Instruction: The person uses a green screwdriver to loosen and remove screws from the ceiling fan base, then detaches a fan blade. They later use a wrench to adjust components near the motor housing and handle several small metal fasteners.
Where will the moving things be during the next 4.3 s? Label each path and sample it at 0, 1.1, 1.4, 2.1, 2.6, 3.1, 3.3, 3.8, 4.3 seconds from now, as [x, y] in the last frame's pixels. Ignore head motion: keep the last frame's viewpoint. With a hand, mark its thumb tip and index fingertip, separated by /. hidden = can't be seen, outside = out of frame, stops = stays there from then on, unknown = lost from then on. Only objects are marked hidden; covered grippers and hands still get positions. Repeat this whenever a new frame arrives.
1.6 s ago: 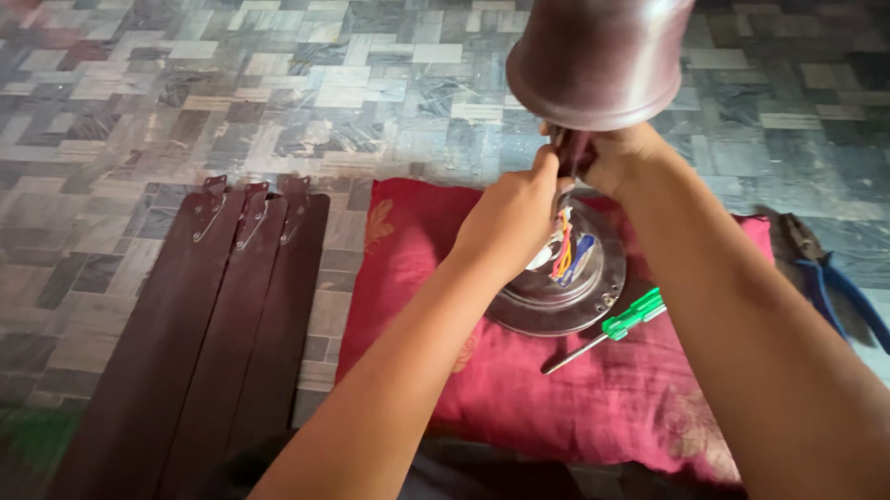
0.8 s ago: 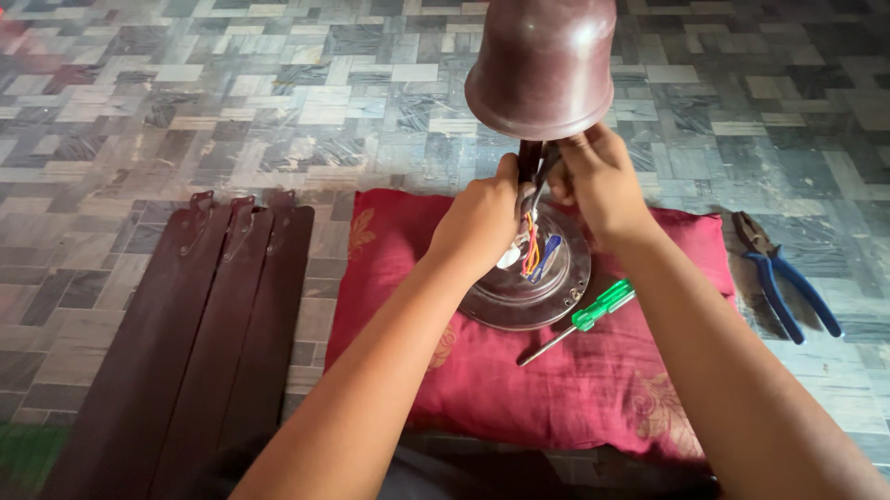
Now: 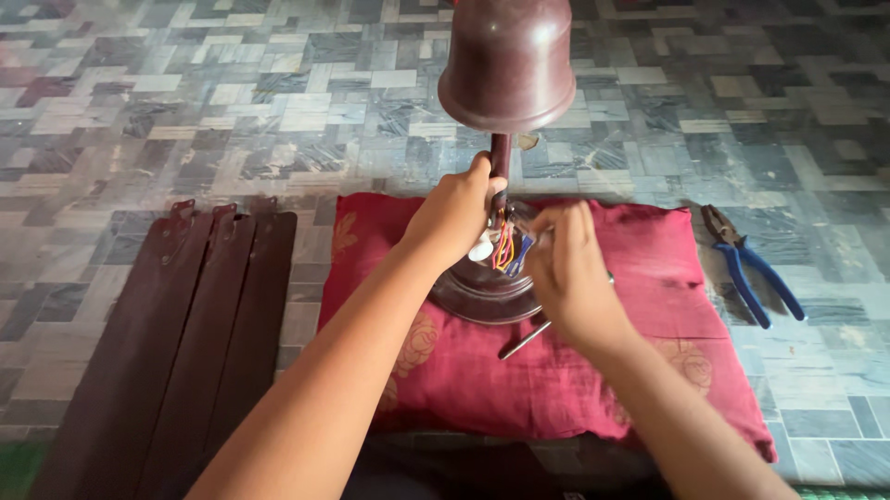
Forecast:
silver open-ended wrench: [545, 242] [534, 235] [531, 235] [521, 251] [513, 248] [497, 244] [508, 246] stops
left hand: [490, 187]/[488, 177] [495, 175]/[480, 173] [497, 173]/[484, 168] [505, 164]/[488, 175] [512, 167]/[501, 165] [508, 167]/[494, 169] [509, 167]/[495, 168] [512, 168]/[497, 164] [511, 163]/[499, 162]
right hand: [544, 250]/[544, 225] [535, 260]/[528, 228] [536, 266]/[530, 228] [528, 280]/[532, 249] [504, 296]/[522, 258] [475, 281]/[506, 248] [497, 278]/[510, 252] [495, 263]/[501, 262] [488, 281]/[511, 250]

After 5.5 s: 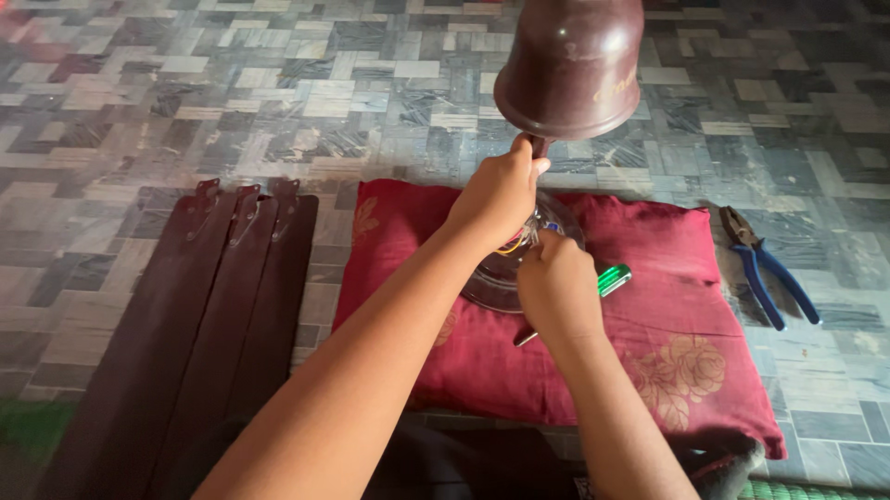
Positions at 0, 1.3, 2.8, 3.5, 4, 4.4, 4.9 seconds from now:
silver open-ended wrench: [537, 235] [532, 233] [531, 228] [533, 232] [549, 215] [549, 203] [553, 205]
left hand: [543, 162]/[526, 159] [544, 162]/[529, 157] [543, 161]/[526, 156] [543, 157]/[525, 151] [540, 153]/[522, 151] [535, 158]/[529, 149] [526, 171]/[524, 146]
right hand: [539, 246]/[533, 254] [510, 266]/[522, 260] [503, 253]/[518, 247] [515, 261]/[528, 244] [561, 218]/[553, 229] [566, 209]/[555, 220] [546, 196]/[542, 192]

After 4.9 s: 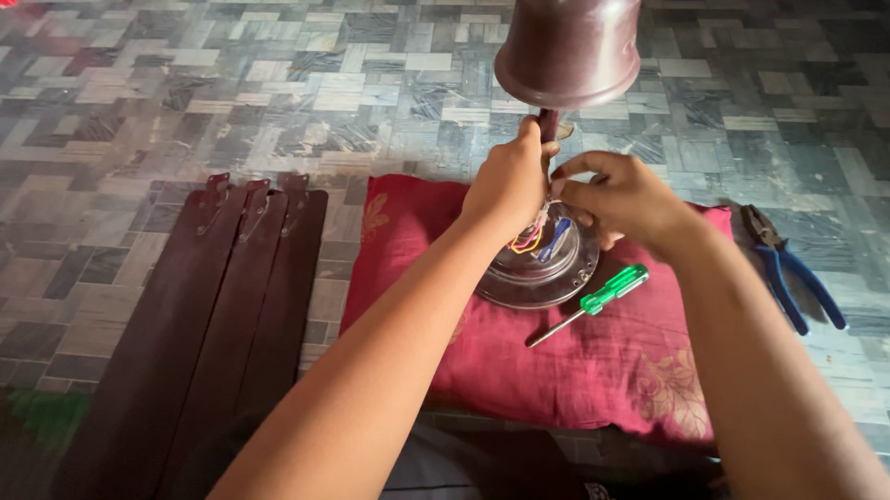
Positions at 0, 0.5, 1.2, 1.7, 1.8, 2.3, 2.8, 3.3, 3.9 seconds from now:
silver open-ended wrench: [567, 201] [572, 204] [568, 190] [570, 183] [573, 180] [575, 157] [581, 158] [582, 246] [661, 316]
left hand: [540, 165]/[538, 139] [553, 151]/[542, 148] stops
right hand: [560, 191]/[556, 187] [562, 211]/[561, 201] [548, 190]/[552, 192] [553, 187]/[557, 156] [557, 181]/[550, 166] [568, 160]/[552, 165] [571, 162]/[584, 145] [571, 233]/[575, 225] [673, 284]/[680, 277]

